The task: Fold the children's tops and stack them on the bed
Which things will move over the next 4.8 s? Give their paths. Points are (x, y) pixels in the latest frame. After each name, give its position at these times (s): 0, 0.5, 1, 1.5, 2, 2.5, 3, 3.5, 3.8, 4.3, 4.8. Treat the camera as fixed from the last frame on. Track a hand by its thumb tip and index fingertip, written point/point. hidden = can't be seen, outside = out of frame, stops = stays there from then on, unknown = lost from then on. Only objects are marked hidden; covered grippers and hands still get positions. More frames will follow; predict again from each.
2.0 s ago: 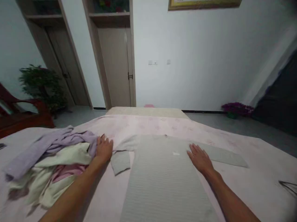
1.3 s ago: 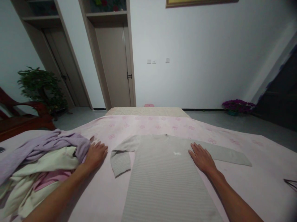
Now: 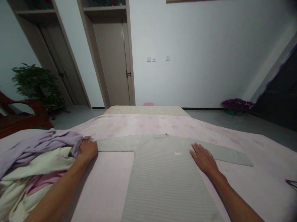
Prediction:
left hand: (96, 146)/(97, 147) (144, 146)/(143, 139) (107, 143)/(105, 138) (99, 143)/(99, 140) (121, 138)/(118, 135) (158, 145)/(154, 137) (157, 148)/(153, 141) (153, 172)/(151, 160) (159, 193)/(159, 175) (156, 218)/(162, 193) outside
right hand: (192, 152)/(193, 146) (192, 152)/(193, 146) (192, 152)/(193, 146) (192, 152)/(193, 146) (192, 152)/(193, 145) (192, 152)/(193, 146) (179, 152)/(179, 145) (174, 172)/(174, 160) (183, 192)/(180, 173) (175, 205)/(172, 181) outside/(166, 191)

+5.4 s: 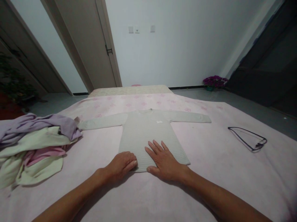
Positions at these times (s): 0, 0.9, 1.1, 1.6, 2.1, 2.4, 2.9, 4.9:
left hand: (137, 162)/(135, 167) (141, 129)/(138, 122) stops
right hand: (148, 169)/(145, 148) (147, 129)/(147, 123) (146, 124)/(148, 118) (141, 118)/(142, 113) (157, 112)/(159, 109) (177, 114)/(180, 111) (194, 116)/(199, 114) (150, 124)/(152, 118)

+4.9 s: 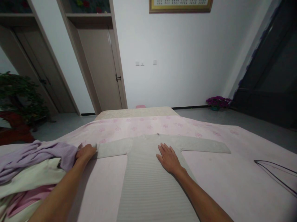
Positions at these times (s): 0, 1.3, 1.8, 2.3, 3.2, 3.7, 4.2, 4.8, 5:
light grey ribbed long-sleeve top: hidden (155, 171) (161, 174) (162, 172) (161, 169) (163, 171) (162, 171) (161, 161) (161, 164)
right hand: (158, 155)/(159, 146) (149, 144)/(151, 145) (161, 118)/(160, 117) (167, 122)/(165, 120) (173, 127)/(171, 125) (173, 123)/(171, 121) (163, 136)/(160, 134) (146, 176)/(142, 178) (143, 188)/(140, 190)

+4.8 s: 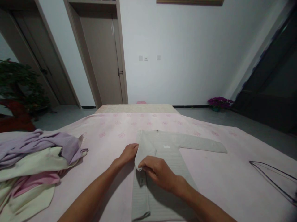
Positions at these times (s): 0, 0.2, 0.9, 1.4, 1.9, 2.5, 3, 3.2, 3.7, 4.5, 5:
left hand: (140, 145)/(141, 150) (140, 139)/(140, 144) (139, 133)/(139, 137) (139, 134)/(138, 135) (139, 134)/(137, 135) (142, 139)/(141, 134) (143, 137)/(139, 132) (144, 143)/(142, 137) (154, 171)/(154, 158) (151, 198)/(159, 178) (156, 148)/(156, 143)
right hand: (144, 168)/(140, 170) (141, 179)/(137, 181) (144, 191)/(140, 189) (142, 195)/(139, 194) outside/(140, 197) (140, 218)/(142, 202) (140, 221)/(141, 201) (141, 217)/(143, 201) (151, 196)/(150, 196) (218, 147)/(225, 147) (184, 135)/(185, 127)

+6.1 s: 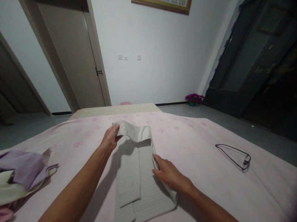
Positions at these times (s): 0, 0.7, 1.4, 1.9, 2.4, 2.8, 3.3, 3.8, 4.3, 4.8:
light grey ribbed long-sleeve top: (138, 161) (139, 164) (137, 161) (137, 160) (137, 160) (137, 161) (137, 162) (138, 168) stops
left hand: (120, 124)/(120, 124) (134, 147)/(139, 145) (154, 180)/(157, 180) (153, 183)/(157, 181) (153, 188)/(154, 187) (154, 198)/(157, 189) (153, 202)/(158, 195) outside (126, 221)/outside (133, 214)/(131, 221)
right hand: (156, 171)/(152, 157) (154, 142)/(152, 138) (148, 137)/(145, 133) (147, 131)/(146, 130) (147, 133)/(146, 131) (148, 133)/(146, 131) (145, 143)/(143, 137) (163, 199)/(160, 197) (161, 204)/(161, 209) (159, 207)/(157, 211)

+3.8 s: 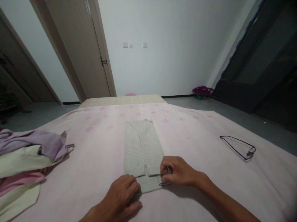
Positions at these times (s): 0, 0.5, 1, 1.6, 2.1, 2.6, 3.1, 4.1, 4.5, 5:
left hand: (136, 199)/(137, 197) (133, 189)/(135, 194) (139, 184)/(137, 189) (152, 188)/(159, 174) (151, 188)/(158, 176) (153, 192)/(158, 176) (128, 158)/(133, 155) (138, 142)/(140, 135) (138, 144)/(141, 138) (139, 164)/(144, 151)
right hand: (165, 176)/(163, 174) (163, 179)/(163, 184) (161, 182)/(159, 185) (158, 144)/(155, 137) (144, 129)/(148, 123) (138, 139)/(139, 130) (140, 161)/(138, 147) (145, 166)/(141, 152) (145, 167)/(141, 153) (149, 163)/(144, 152)

